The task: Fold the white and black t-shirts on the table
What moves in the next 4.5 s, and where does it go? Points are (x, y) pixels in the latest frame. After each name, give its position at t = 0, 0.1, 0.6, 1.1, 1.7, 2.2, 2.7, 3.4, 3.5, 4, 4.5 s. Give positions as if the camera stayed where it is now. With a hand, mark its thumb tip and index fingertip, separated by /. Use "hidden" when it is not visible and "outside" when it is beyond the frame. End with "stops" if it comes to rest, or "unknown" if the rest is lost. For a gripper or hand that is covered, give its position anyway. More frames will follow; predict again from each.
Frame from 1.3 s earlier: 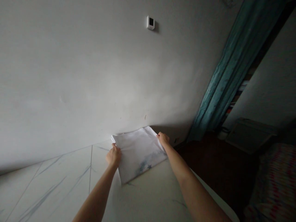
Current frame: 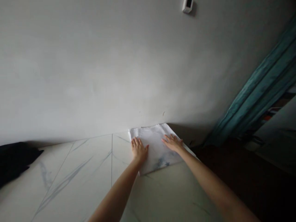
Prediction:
black t-shirt: (14, 160) (14, 160) (14, 160) (14, 160) hidden hidden hidden outside outside hidden hidden
left hand: (147, 145)/(138, 138) (143, 139)/(136, 133) (140, 138)/(131, 133) (97, 152)/(94, 145) outside outside outside (75, 177)/(78, 165) (76, 181)/(79, 170) unknown
right hand: (162, 139)/(165, 135) (161, 134)/(164, 130) (159, 132)/(162, 128) (135, 160)/(134, 153) (129, 164)/(130, 154) (63, 183)/(72, 176) outside (142, 215)/(140, 214) (142, 209)/(141, 207) (101, 208)/(112, 193) (94, 218)/(87, 218)

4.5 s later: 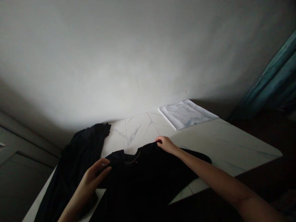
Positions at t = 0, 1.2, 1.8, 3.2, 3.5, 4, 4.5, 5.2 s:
black t-shirt: (139, 191) (134, 157) (133, 137) (138, 143) (138, 142) (137, 149) (137, 152) (138, 143)
left hand: (112, 168)/(109, 165) (124, 120)/(125, 119) (134, 122)/(131, 120) (139, 122)/(136, 122) (137, 119)/(136, 123) (144, 133)/(142, 125) (120, 128)/(120, 133) (136, 118)/(139, 120)
right hand: (159, 143)/(155, 144) (147, 120)/(145, 117) (147, 118)/(145, 117) (145, 117)/(146, 119) (144, 119)/(145, 120) (149, 115)/(149, 118) (163, 105)/(163, 105) (140, 121)/(140, 123)

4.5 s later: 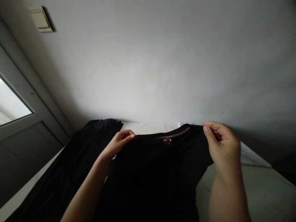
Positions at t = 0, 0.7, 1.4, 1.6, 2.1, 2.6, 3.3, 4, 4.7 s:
black t-shirt: (155, 185) (160, 178) (158, 173) (158, 174) (156, 175) (157, 176) (158, 173) (157, 183) outside
left hand: (137, 136)/(134, 140) (163, 133)/(164, 135) (159, 136)/(152, 134) (156, 132)/(149, 132) (150, 130)/(146, 130) (165, 144)/(161, 137) (153, 128)/(156, 128) (126, 137)/(124, 133) (164, 167)/(169, 168)
right hand: (203, 127)/(201, 126) (166, 138)/(164, 140) (176, 131)/(174, 140) (169, 141)/(167, 139) (172, 134)/(172, 139) (168, 136)/(165, 138) (170, 137)/(167, 135) (203, 146)/(203, 147) (180, 170)/(178, 170)

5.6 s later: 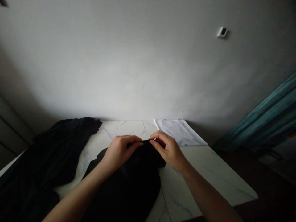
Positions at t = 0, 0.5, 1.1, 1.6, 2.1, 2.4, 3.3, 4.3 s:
black t-shirt: (129, 188) (127, 190) (127, 191) (128, 188) (128, 188) (128, 186) (128, 164) hidden
left hand: (141, 144)/(144, 144) (140, 144)/(138, 140) (132, 140)/(128, 142) (138, 146)/(133, 141) (135, 146)/(128, 146) (137, 146)/(133, 142) (99, 99)/(101, 101) outside
right hand: (151, 140)/(149, 142) (149, 142)/(145, 144) (133, 150)/(133, 146) (145, 142)/(145, 145) (139, 150)/(135, 144) (150, 143)/(141, 141) (160, 114)/(159, 113) (187, 29)/(186, 34)

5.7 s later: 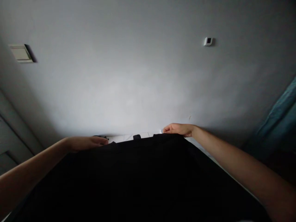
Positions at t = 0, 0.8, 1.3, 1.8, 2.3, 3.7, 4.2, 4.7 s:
black t-shirt: (141, 182) (138, 170) (140, 170) (140, 171) (138, 172) (138, 172) (135, 176) (135, 164)
left hand: (105, 147)/(103, 146) (120, 138)/(119, 138) (121, 137)/(121, 136) (122, 136)/(124, 137) (128, 142)/(124, 137) unknown
right hand: (164, 136)/(165, 139) (149, 135)/(149, 135) (150, 134)/(151, 135) (151, 133)/(150, 134) (141, 139)/(144, 135) (188, 187)/(192, 188) (174, 157)/(171, 159) (162, 171)/(164, 171)

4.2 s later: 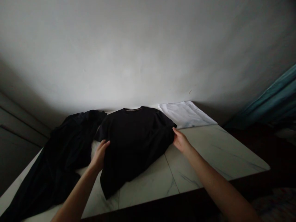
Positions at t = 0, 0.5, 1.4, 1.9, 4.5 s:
black t-shirt: (134, 143) (134, 134) (134, 132) (131, 134) (141, 153)
left hand: (109, 141)/(108, 140) (114, 146)/(108, 139) (112, 158)/(120, 149) (94, 158)/(100, 151) (96, 129)/(94, 130)
right hand: (171, 126)/(167, 128) (158, 138)/(160, 138) (160, 145)/(158, 135) (171, 138)/(164, 130) (165, 117)/(169, 120)

